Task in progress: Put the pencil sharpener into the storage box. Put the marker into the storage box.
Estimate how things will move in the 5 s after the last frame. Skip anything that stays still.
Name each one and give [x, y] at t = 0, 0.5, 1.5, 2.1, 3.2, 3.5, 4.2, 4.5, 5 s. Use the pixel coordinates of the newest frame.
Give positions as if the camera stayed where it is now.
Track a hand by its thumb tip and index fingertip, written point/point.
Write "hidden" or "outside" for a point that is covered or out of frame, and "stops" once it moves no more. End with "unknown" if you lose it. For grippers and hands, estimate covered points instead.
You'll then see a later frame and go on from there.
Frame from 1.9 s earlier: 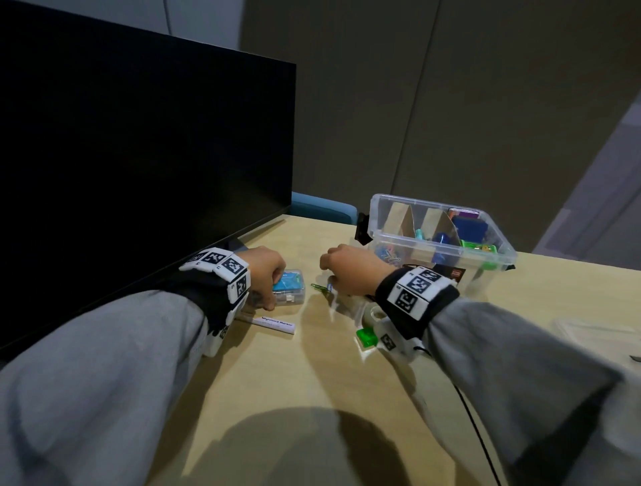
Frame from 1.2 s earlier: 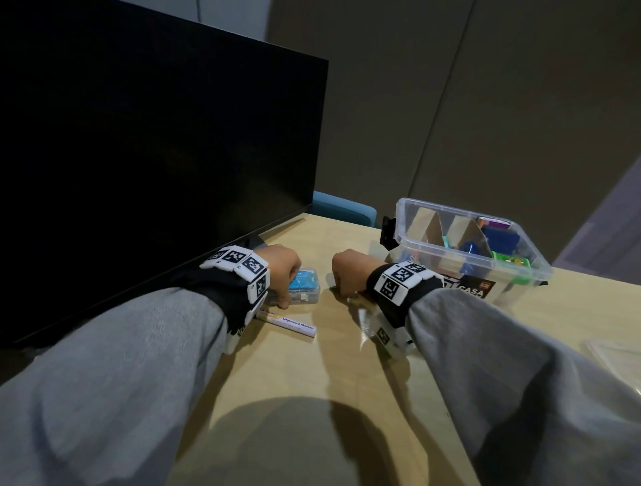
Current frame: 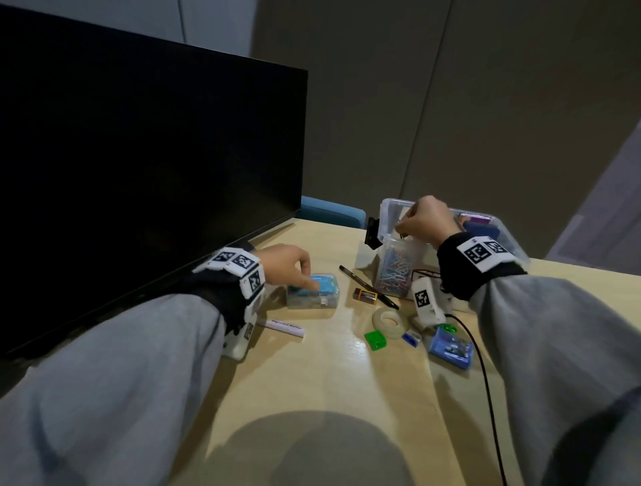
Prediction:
clear plastic case with blue label: [312, 291] [310, 292] [329, 301] [333, 302] [360, 307] stops
white marker with black cap: [278, 327] [278, 327] [278, 327] [278, 327] [355, 212] [422, 170] [461, 209] [455, 215] [444, 225]
white marker with black cap: hidden [255, 287] [255, 287] [255, 287] [267, 264] [313, 214] [439, 158] [450, 164] [459, 174]
black-capped marker with yellow label: hidden [208, 319] [290, 303] [267, 304] [266, 265] [300, 219] [413, 176] [416, 189] [415, 191]
left hand: [322, 289]/[307, 280] [245, 285]/[253, 285] [318, 349]/[314, 352] [276, 290]/[276, 291] [256, 284]/[249, 274] [306, 232]/[292, 237] [419, 184]/[417, 191] [426, 197]/[428, 200] [434, 202]/[433, 204]
right hand: [400, 227]/[405, 228] [325, 281]/[312, 259] [339, 326]/[338, 286] [324, 320]/[316, 280] [360, 219]/[364, 222] [432, 173]/[436, 164] [477, 184]/[494, 176] [439, 201]/[441, 201] [455, 206]/[442, 176]

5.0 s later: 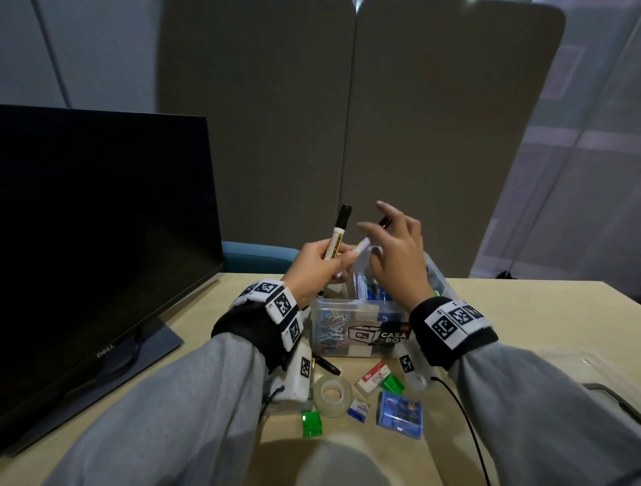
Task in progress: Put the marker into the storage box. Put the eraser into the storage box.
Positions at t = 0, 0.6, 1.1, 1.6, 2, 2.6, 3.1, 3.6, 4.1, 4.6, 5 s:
clear plastic case with blue label: [293, 386] [293, 386] [293, 386] [293, 386] [293, 386] [293, 386] [293, 386] [282, 388] [284, 385] [279, 388] [304, 319]
white marker with black cap: [371, 272] [361, 286] [361, 286] hidden hidden hidden hidden hidden hidden hidden hidden
white marker with black cap: [367, 240] [379, 265] hidden hidden hidden hidden hidden hidden hidden hidden hidden
black-capped marker with yellow label: [335, 243] [322, 235] [351, 245] [354, 255] [375, 257] [359, 279] stops
left hand: [356, 252]/[357, 253] [337, 231]/[341, 235] [360, 251]/[368, 247] [368, 268]/[372, 266] [336, 267]/[342, 237] [353, 282]/[359, 261] [284, 380]/[295, 354] [289, 393]/[286, 362] [283, 397]/[284, 367] [275, 415]/[283, 357] [302, 347]/[298, 296]
right hand: [379, 250]/[362, 221] [389, 255]/[395, 267] [355, 236]/[355, 242] [359, 236]/[358, 225] [374, 252]/[376, 250] [367, 284]/[359, 279] [349, 358]/[343, 360] [332, 419]/[318, 367] [330, 417]/[316, 369] [331, 420]/[314, 367] [338, 300]/[324, 322]

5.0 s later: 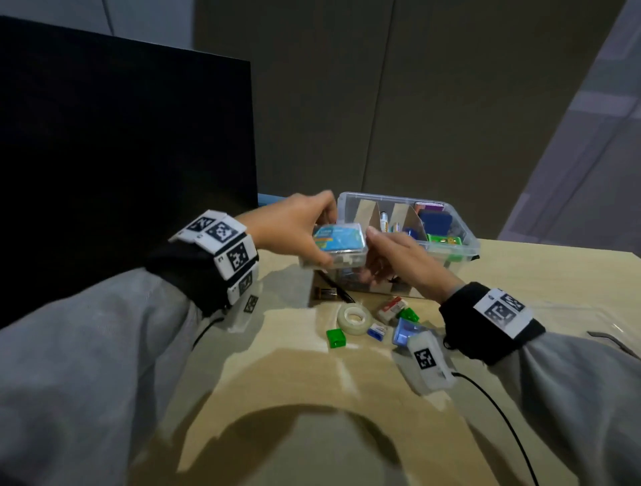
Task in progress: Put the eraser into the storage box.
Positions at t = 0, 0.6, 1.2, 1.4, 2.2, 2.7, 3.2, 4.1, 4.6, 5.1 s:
clear plastic case with blue label: [337, 245] [436, 215] [507, 221] [508, 217] [485, 212] [484, 209] [494, 213] [480, 212] [493, 206] [489, 209]
large green pencil sharpener: [445, 241] [445, 241] [445, 241] [445, 241] [445, 241] [440, 231] [442, 229] [444, 242] [437, 269] [403, 312]
left hand: [335, 265]/[333, 224] [408, 243]/[412, 201] [465, 234]/[457, 240] [456, 240]/[452, 238] [434, 226]/[441, 228] [447, 232]/[449, 215] [445, 234]/[451, 227] [448, 244]/[447, 227] [438, 287]/[440, 254] [432, 309]/[432, 285]
right hand: [368, 230]/[353, 251] [456, 199]/[449, 204] [531, 210]/[526, 218] [533, 206]/[539, 208] [500, 207]/[506, 181] [496, 204]/[504, 178] [510, 208]/[516, 186] [496, 208]/[492, 179] [516, 201]/[522, 179] [517, 203]/[522, 183]

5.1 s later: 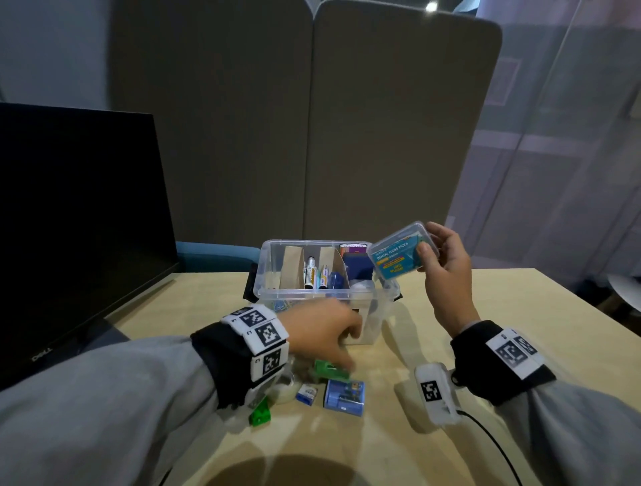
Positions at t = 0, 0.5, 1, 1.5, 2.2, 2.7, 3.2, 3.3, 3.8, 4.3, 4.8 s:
clear plastic case with blue label: [402, 252] [398, 257] [372, 271] [363, 285] [360, 285] [360, 285] [360, 285] hidden hidden hidden hidden
large green pencil sharpener: [332, 369] [333, 362] [333, 362] [333, 362] [324, 361] [321, 321] [356, 247] [362, 257] [360, 282] [362, 283] [364, 284]
left hand: [358, 363]/[357, 335] [368, 294]/[360, 277] [347, 294]/[354, 264] [358, 287]/[355, 263] [277, 276]/[277, 247] [276, 277]/[282, 260] [276, 278]/[283, 262] [276, 278]/[282, 264] [276, 277]/[284, 266] [275, 278]/[285, 270] [275, 277]/[284, 271]
right hand: [424, 246]/[426, 226] [416, 252]/[417, 229] [374, 270]/[362, 248] [366, 282]/[362, 297] [312, 372]/[319, 353] [306, 341]/[301, 310] [344, 264]/[356, 229] [352, 276]/[355, 243] [365, 277]/[356, 276] [324, 285]/[321, 289] [345, 420]/[330, 372]

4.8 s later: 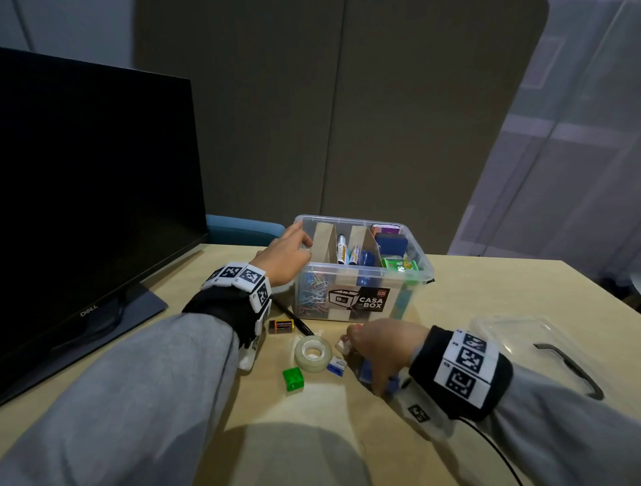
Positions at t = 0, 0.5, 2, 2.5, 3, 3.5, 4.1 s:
large blue pencil sharpener: [377, 377] [391, 237] hidden [394, 245] stops
small green pencil sharpener: [369, 344] [369, 344] [369, 344] [368, 304] [366, 258] [391, 258] hidden
right hand: [377, 391]/[360, 346] [392, 253]/[377, 228] [375, 243]/[372, 245] [357, 341]/[358, 331] [365, 260]/[356, 255] [385, 252]/[383, 254] [383, 249]/[381, 245]

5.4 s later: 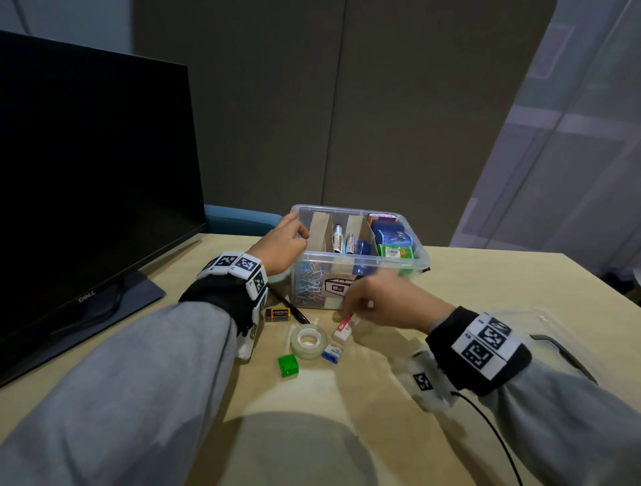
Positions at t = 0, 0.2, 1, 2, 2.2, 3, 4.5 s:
small green pencil sharpener: [287, 365] [287, 365] [287, 365] [369, 242] [384, 228] [399, 226] [394, 255]
small blue and white eraser: [332, 353] [329, 356] hidden [420, 241] [413, 241] [387, 240] [396, 240]
left hand: [305, 239]/[313, 238] [305, 240]/[313, 238] [326, 263]/[325, 261] [376, 256]/[378, 239] [393, 241]/[389, 225] [399, 239]/[395, 225] [386, 238]/[396, 233]
right hand: [354, 310]/[344, 313] [326, 352]/[331, 340] [338, 358]/[334, 346] [412, 249]/[412, 238] [410, 250]/[404, 245] [398, 222]/[398, 217] [400, 240]/[398, 241]

